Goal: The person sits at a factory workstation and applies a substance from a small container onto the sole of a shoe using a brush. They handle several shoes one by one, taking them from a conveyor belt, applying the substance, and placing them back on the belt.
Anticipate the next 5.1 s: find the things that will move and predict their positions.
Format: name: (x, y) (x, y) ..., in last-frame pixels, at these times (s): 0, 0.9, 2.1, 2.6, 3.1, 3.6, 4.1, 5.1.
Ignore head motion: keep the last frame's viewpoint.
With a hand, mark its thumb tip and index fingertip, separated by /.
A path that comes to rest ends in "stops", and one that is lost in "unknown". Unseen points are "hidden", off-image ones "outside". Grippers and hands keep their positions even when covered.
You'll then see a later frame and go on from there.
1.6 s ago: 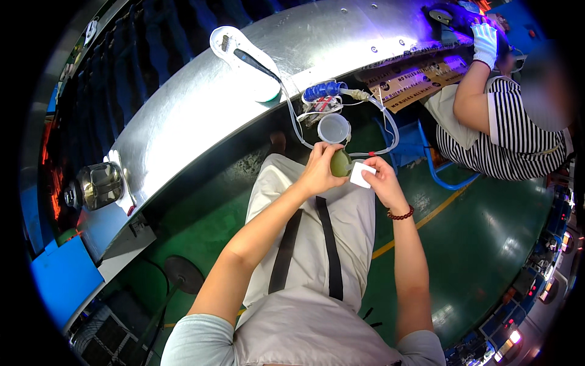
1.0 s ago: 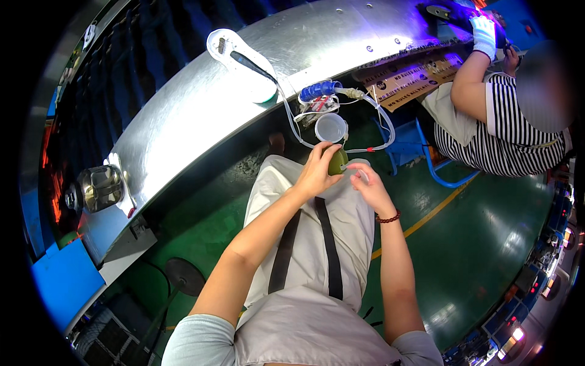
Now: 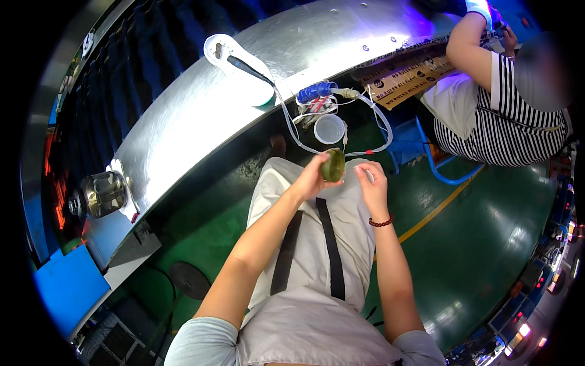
round green lid: (333, 166) (330, 164) (331, 129) stops
black glue brush with hose: (245, 67) (245, 67) (245, 67) (245, 67) (245, 67) (264, 72) (267, 74) outside
left hand: (329, 156)/(339, 153) (322, 147)/(342, 152) (353, 145)/(348, 119) (337, 164)/(336, 149) (155, 178)/(151, 174) unknown
right hand: (356, 170)/(357, 166) (335, 160)/(332, 154) (356, 189)/(353, 184) (342, 186)/(352, 173) (299, 101)/(282, 121) (288, 107)/(280, 113) (270, 100)/(262, 97) (301, 27)/(300, 22)

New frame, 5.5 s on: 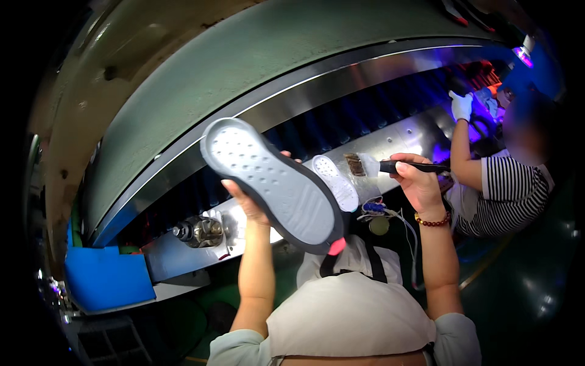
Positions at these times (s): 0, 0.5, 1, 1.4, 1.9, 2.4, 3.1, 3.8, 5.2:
black glue brush with hose: (402, 167) (356, 157) (361, 242) (354, 219) (362, 222) (391, 219) (364, 238) (377, 228) (397, 239)
grey and black shoe sole with red tip: (274, 188) (339, 208) (299, 196) (319, 205) (287, 176) (283, 166) (307, 131) (324, 126) (358, 195)
left hand: (223, 186)/(275, 148) (291, 187)/(330, 170) (256, 189)/(289, 167) (266, 186)/(309, 161) (230, 180)/(278, 134) (217, 171)/(254, 129) (271, 189)/(311, 155) (272, 171)/(303, 142) (317, 185)/(335, 184)
right hand: (398, 167)/(391, 156) (343, 159)/(337, 151) (352, 233)/(345, 226) (344, 210)/(334, 200) (353, 220)/(346, 212) (382, 226)/(375, 216) (369, 232)/(361, 219) (372, 226)/(364, 215) (399, 232)/(391, 229)

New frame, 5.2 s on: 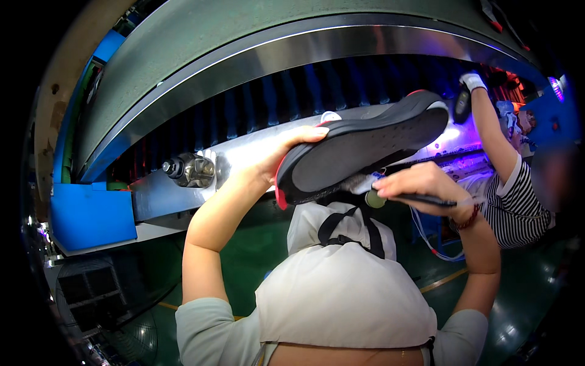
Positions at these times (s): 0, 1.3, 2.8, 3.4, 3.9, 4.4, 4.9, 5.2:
black glue brush with hose: (404, 193) (368, 178) (410, 183) (415, 167) (392, 146) (399, 183) (395, 209) (395, 218)
grey and black shoe sole with red tip: (361, 151) (342, 134) (339, 112) (317, 85) (335, 74) (367, 105) (366, 155) (355, 160)
left hand: (318, 131)/(338, 135) (307, 113)/(348, 114) (284, 97)/(356, 81) (258, 66)/(324, 42) (292, 95)/(333, 84) (323, 105)/(350, 100) (329, 132)/(349, 141) (320, 133)/(337, 144)
right hand: (396, 202)/(389, 196) (356, 167)/(356, 158) (394, 198)/(393, 184) (401, 186)/(399, 169) (385, 158)/(381, 143) (387, 192)/(381, 182) (385, 213)/(379, 209) (393, 220)/(383, 218)

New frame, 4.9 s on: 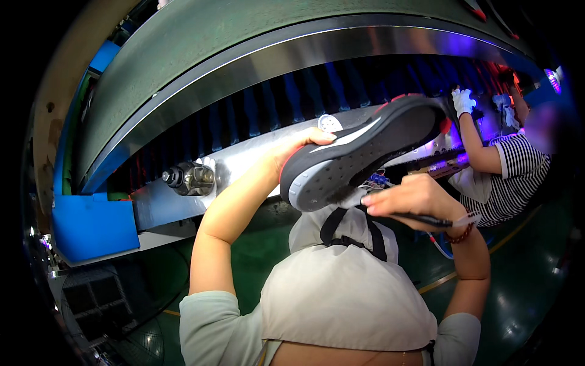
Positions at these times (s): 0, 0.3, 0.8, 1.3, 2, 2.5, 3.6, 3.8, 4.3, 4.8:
black glue brush with hose: (398, 210) (398, 219) (413, 182) (438, 166) (420, 145) (451, 172) (434, 194) (430, 179) (452, 173) (410, 117)
grey and black shoe sole with red tip: (366, 154) (354, 160) hidden hidden hidden (369, 67) outside stops
grey and black shoe sole with red tip: (475, 9) (475, 9) (475, 9) (475, 9) (475, 9) (475, 9) outside (444, 9) (387, 66) (363, 132)
left hand: (323, 132)/(345, 140) (314, 133)/(333, 144) unknown
right hand: (387, 215)/(380, 211) (396, 222)/(385, 220) (408, 194)/(404, 188) (422, 181)/(420, 170) (408, 147)/(403, 138) (449, 183)/(449, 169) (433, 196)/(434, 189) (424, 183)/(426, 172) (453, 178)/(456, 166) (409, 118)/(404, 108)

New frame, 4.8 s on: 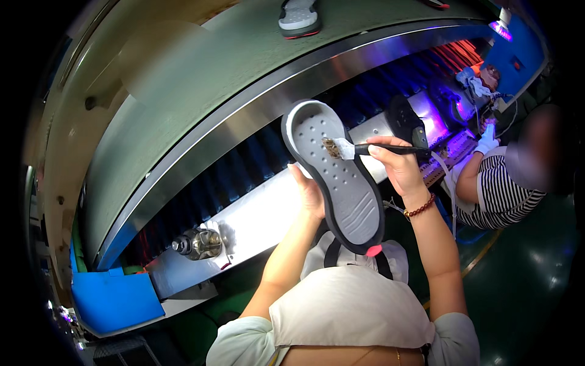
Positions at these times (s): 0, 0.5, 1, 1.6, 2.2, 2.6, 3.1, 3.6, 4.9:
black glue brush with hose: (375, 149) (331, 194) (340, 170) (362, 200) (374, 214) (384, 218) (381, 183) (383, 186) (366, 202)
grey and black shoe sole with red tip: (335, 178) (311, 186) (321, 195) (286, 163) (292, 151) (304, 142) (342, 101) (329, 110) (325, 111)
left hand: (287, 167)/(331, 150) (267, 170)/(298, 152) (265, 172)/(306, 150) (227, 165)/(274, 118) (220, 155)/(265, 113) (224, 142)/(275, 102) (253, 174)/(314, 130) (277, 152)/(320, 129) (275, 143)/(310, 122)
right hand: (374, 151)/(368, 142) (322, 194)/(318, 185) (330, 180)/(323, 168) (353, 211)/(345, 201) (364, 221)/(359, 210) (375, 220)/(369, 209) (378, 186)/(372, 175) (380, 191)/(376, 180) (357, 213)/(352, 202)

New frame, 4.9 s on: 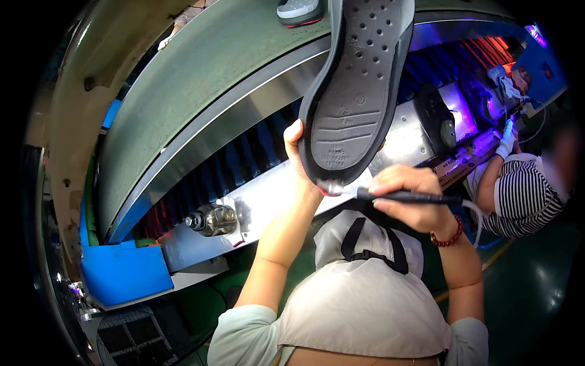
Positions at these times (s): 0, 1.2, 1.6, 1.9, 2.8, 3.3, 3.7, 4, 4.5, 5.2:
black glue brush with hose: (391, 195) (417, 208) (437, 217) (410, 157) (398, 153) (407, 174) (405, 201) (413, 211) (405, 189) (413, 187)
grey and black shoe sole with red tip: (356, 91) (383, 167) (348, 151) (369, 167) (372, 172) (343, 139) (324, 122) (318, 118) (316, 116) (335, 107)
left hand: (298, 123)/(337, 103) (337, 150)/(359, 152) (286, 139)/(324, 142) (325, 141)/(376, 143) (321, 142)/(379, 137) (287, 124)/(349, 105) (262, 117)/(323, 82) (258, 113)/(315, 76) (260, 108)/(312, 70) (270, 120)/(330, 92)
right hand: (380, 206)/(376, 194) (413, 215)/(405, 210) (427, 228)/(422, 209) (402, 160)/(398, 148) (380, 162)/(376, 150) (391, 191)/(385, 177) (396, 210)/(395, 200) (402, 221)/(398, 209) (392, 196)/(388, 183) (416, 194)/(410, 180)

